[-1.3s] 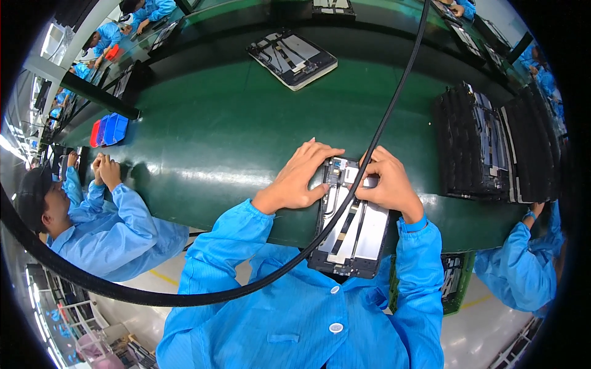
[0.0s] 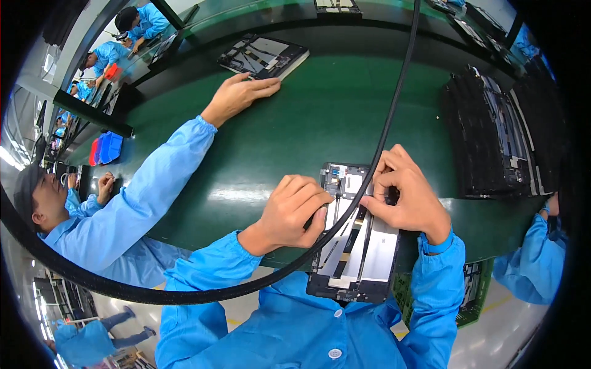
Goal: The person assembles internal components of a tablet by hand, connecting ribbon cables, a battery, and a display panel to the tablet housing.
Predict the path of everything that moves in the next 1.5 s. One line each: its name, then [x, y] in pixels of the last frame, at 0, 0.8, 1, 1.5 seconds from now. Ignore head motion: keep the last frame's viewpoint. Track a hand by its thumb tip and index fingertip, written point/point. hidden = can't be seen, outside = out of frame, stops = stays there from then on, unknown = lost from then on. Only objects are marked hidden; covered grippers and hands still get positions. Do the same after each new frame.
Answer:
left hand: [320, 206]/[328, 200] [355, 256]/[381, 243] [365, 245]/[387, 227] [364, 249]/[386, 225]
right hand: [365, 207]/[386, 205] [396, 207]/[416, 211] [397, 210]/[416, 213] [399, 213]/[420, 215]

